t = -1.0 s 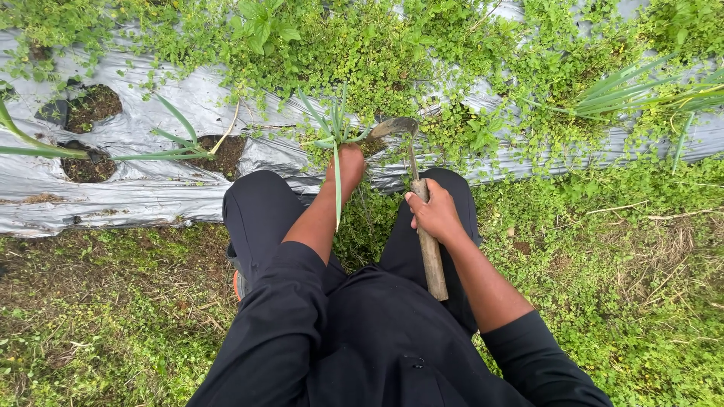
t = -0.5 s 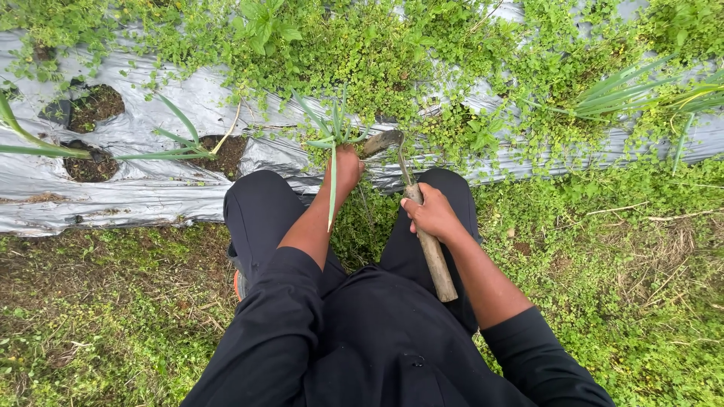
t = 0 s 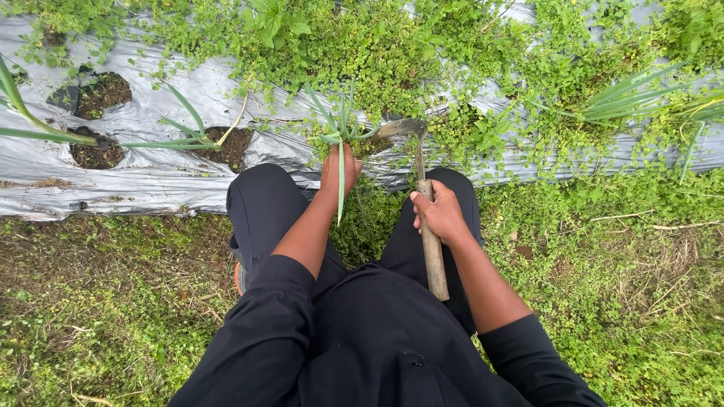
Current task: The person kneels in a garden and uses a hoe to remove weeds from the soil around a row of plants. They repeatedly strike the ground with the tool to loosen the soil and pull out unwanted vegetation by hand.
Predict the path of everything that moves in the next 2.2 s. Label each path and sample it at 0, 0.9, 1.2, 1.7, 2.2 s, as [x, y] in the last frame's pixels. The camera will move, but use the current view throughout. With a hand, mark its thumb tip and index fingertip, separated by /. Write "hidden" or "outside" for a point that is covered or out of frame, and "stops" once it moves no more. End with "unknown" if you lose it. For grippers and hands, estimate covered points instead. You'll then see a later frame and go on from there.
left hand: [356, 170]/[350, 161] [363, 146]/[363, 148] [361, 144]/[363, 147] [355, 146]/[357, 148] [355, 160]/[357, 156]

